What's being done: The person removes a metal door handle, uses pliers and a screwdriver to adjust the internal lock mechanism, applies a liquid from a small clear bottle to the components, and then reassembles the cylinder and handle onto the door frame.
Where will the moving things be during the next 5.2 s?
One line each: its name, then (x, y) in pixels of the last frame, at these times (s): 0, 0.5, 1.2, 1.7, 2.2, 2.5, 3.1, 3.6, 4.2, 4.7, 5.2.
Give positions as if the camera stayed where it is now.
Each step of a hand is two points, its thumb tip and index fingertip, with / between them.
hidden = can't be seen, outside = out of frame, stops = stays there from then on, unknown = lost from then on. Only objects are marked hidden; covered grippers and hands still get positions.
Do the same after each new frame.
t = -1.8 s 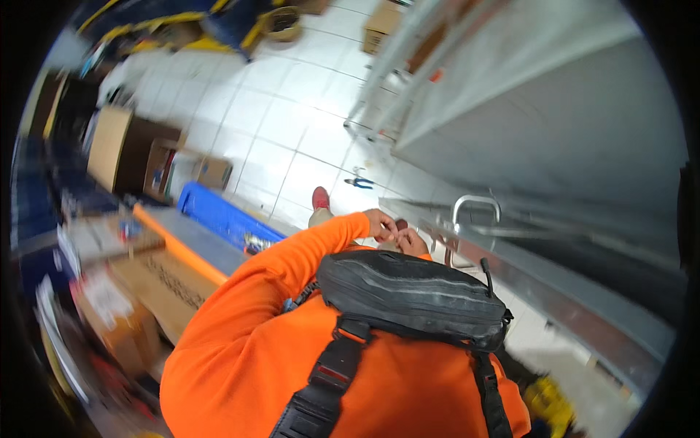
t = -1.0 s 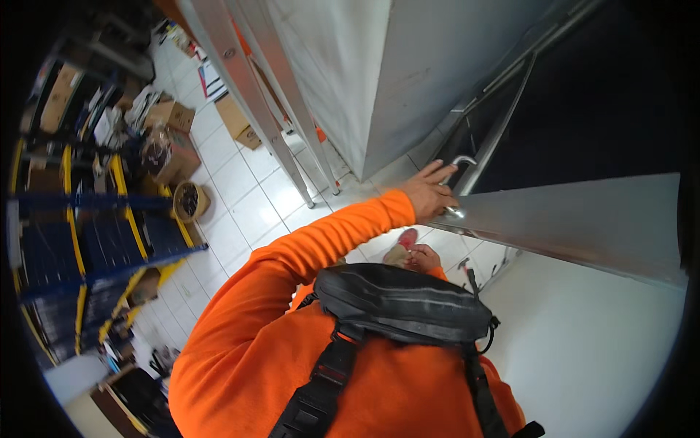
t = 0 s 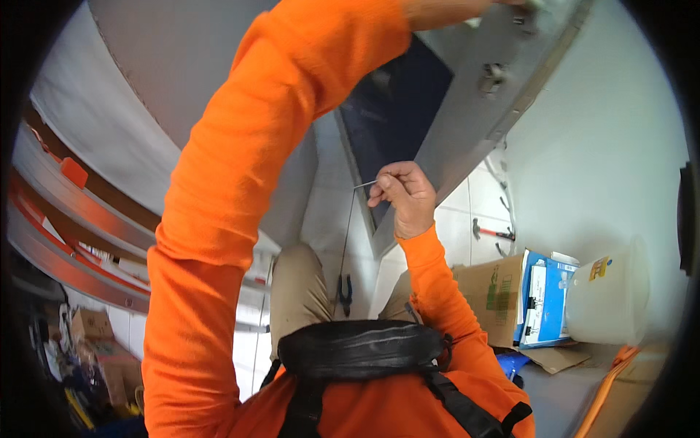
aluminium-framed door: (443, 120) (427, 91) (413, 106) (472, 130) (474, 152) (467, 151) (490, 133) (487, 109) (481, 112) (470, 115) (472, 113)
silver lever door handle: (503, 9) outside outside outside outside outside outside outside outside outside outside
small metal hex key: (366, 184) (428, 42) (460, 11) outside outside outside outside outside outside outside outside
left hand: outside/(494, 11) outside (450, 4)/outside outside outside outside outside outside outside outside outside
right hand: (382, 178)/(384, 174) (461, 71)/(466, 65) (482, 8)/outside (417, 26)/(476, 3) (430, 36)/outside (412, 32)/outside (481, 55)/(486, 3) (476, 9)/outside outside outside outside

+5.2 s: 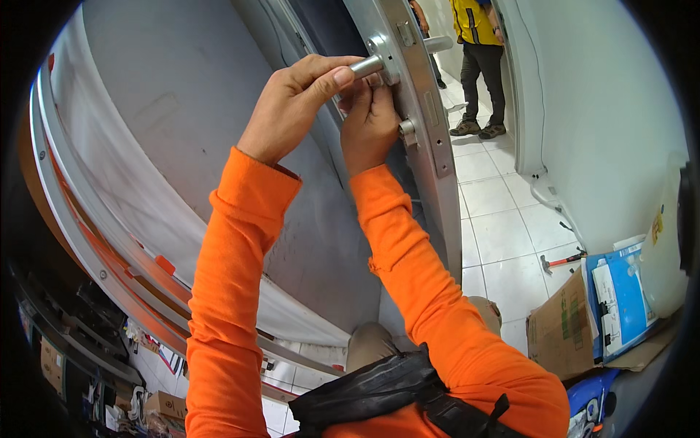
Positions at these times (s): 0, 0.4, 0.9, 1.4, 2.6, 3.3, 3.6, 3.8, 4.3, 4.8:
aluminium-framed door: (424, 170) (420, 179) (420, 179) (406, 199) (426, 177) (388, 192) (389, 182) (397, 183) (384, 192) (383, 194)
silver lever door handle: (361, 68) (342, 78) stops
small metal hex key: (372, 85) (372, 104) (346, 135) (397, 101) (385, 107) (388, 104) (379, 96) (386, 100) (385, 106) (368, 105)
left hand: (348, 73)/(360, 66) (350, 103)/(338, 90) (334, 150)/(327, 140) (394, 94)/(394, 87) (382, 99)/(379, 101) (383, 89)/(383, 89) (377, 100)/(383, 94) (396, 117)/(378, 92) (375, 103)/(382, 97) (365, 111)/(375, 102)
right hand: (362, 78)/(352, 76) (363, 96)/(355, 87) (343, 136)/(336, 115) (420, 158)/(422, 147) (385, 142)/(367, 122) (410, 125)/(404, 105) (410, 113)/(386, 92) (423, 112)/(400, 83) (390, 117)/(385, 96) (372, 103)/(388, 102)

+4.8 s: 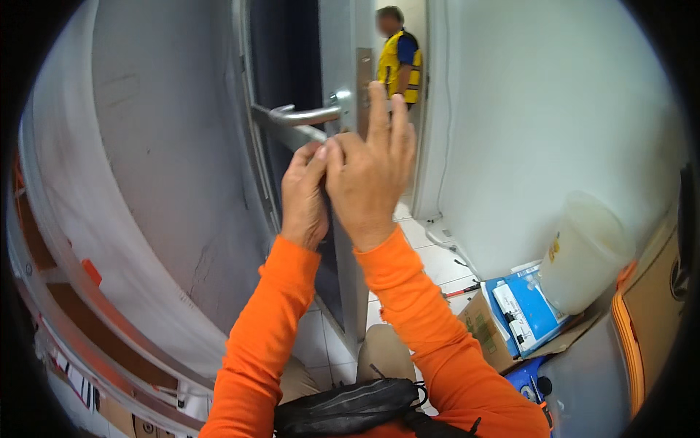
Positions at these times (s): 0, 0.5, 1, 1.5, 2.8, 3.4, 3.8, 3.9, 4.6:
aluminium-framed door: (334, 219) (339, 147) (334, 197) (331, 221) (329, 228) (321, 227) stops
small metal hex key: (326, 142) (332, 143) (345, 144) (345, 141) (338, 143) (347, 159) (341, 149) (338, 149) (334, 146)
left hand: (321, 147)/(326, 141) (337, 163)/(331, 159) (340, 150)/(355, 155) (344, 145)/(359, 156) (340, 160)/(331, 150) (336, 149)/(350, 154) (337, 138)/(343, 146) (345, 136)/(339, 139) (336, 135)/(339, 139)
right hand: (335, 142)/(346, 144) (338, 145)/(346, 148) (348, 150)/(350, 149) (363, 157)/(350, 145) (344, 142)/(349, 143) (353, 174)/(353, 171) (344, 162)/(349, 158) (343, 162)/(345, 155) (344, 168)/(317, 167)

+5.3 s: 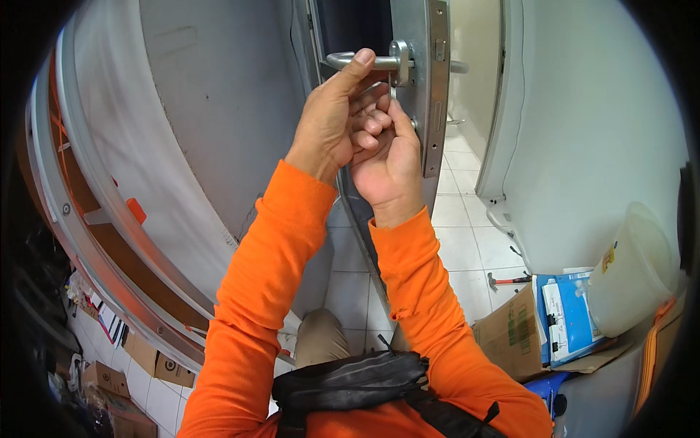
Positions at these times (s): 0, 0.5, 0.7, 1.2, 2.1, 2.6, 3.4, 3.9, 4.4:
silver lever door handle: (374, 62) (340, 131) (358, 195) (395, 272) (457, 324) (433, 308) (481, 330) outside hidden
small metal hex key: (390, 90) (367, 174) (385, 232) (422, 319) (491, 324) hidden hidden hidden hidden
left hand: (363, 52)/(382, 81) (305, 144)/(349, 142) (333, 217)/(361, 210) (397, 296)/(397, 278) (470, 314)/(474, 310) (452, 308)/(448, 305) (457, 324)/(474, 313) (439, 290)/(452, 285) (431, 309)/(445, 309)
right hand: (398, 101)/(383, 99) (384, 175)/(363, 182) (394, 232)/(385, 237) (432, 323)/(425, 328) (501, 327)/(489, 323) (495, 362)/(492, 358) (478, 355)/(495, 349) unknown

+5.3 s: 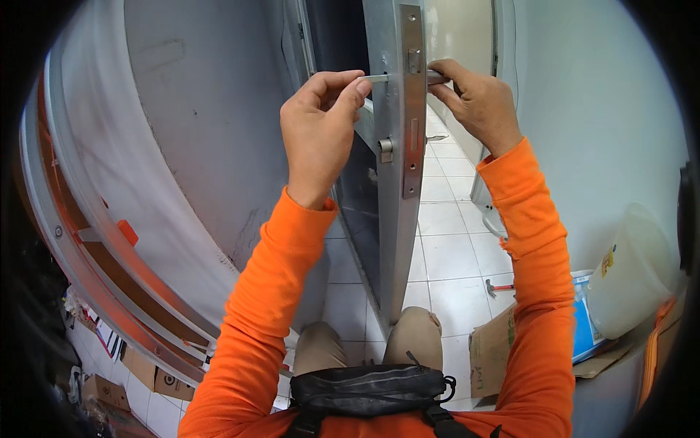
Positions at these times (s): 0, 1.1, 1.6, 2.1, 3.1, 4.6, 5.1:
aluminium-framed door: (392, 181) (360, 190) (363, 202) (322, 200) (313, 209) (301, 215) (319, 211)
silver lever door handle with spindle: (437, 77) (383, 76) (374, 77) (318, 84) (311, 79) (292, 89) (334, 79)
small metal hex key: hidden hidden hidden (386, 170) (367, 92) (314, 143) (360, 175)
left hand: (366, 83)/(364, 79) (376, 125)/(297, 83) (372, 125)/(298, 81) (297, 135)/(229, 98) (293, 119)/(260, 94) (263, 93)/(242, 82) (313, 175)/(243, 124)
right hand: (429, 83)/(433, 67) (390, 89)/(405, 74) (383, 88)/(396, 70) (385, 129)/(371, 130) (350, 67)/(333, 70) (306, 100)/(308, 60) (369, 115)/(357, 101)

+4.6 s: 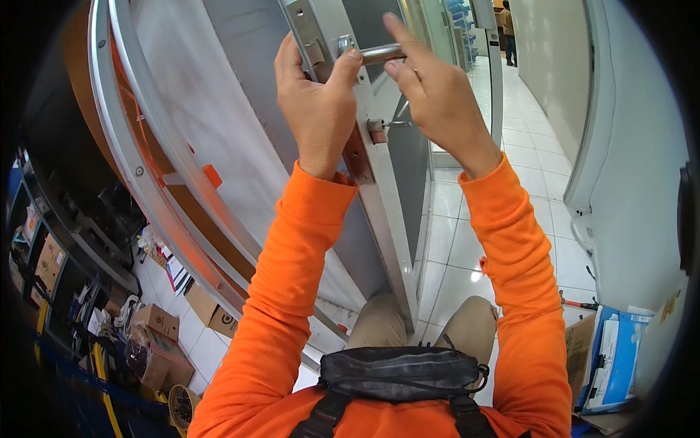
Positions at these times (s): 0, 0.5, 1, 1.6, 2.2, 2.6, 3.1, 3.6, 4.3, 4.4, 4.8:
aluminium-framed door: (388, 181) (406, 178) (409, 191) (409, 191) (409, 191) (397, 177) (392, 170) (389, 150) (379, 154) stops
silver lever door handle with spindle: (380, 54) (419, 46) stops
small metal hex key: (402, 107) (444, 143) hidden hidden hidden hidden hidden hidden hidden hidden hidden
orange and black screwdriver: hidden hidden outside outside outside (448, 260) (419, 227) (430, 204) (412, 206) (417, 206) (404, 201)
left hand: (351, 56)/(330, 46) (395, 135)/(328, 82) (351, 166)/(378, 147) (417, 198)/(436, 196) (248, 101)/(294, 91) (373, 14)/(372, 37) (418, 38)/(395, 37) (414, 28)/(392, 41) (393, 30)/(378, 40) (391, 31)/(377, 40) (386, 37)/(373, 43)
right hand: (394, 65)/(394, 27) (454, 81)/(443, 67) (476, 273)/(482, 260) outside unknown

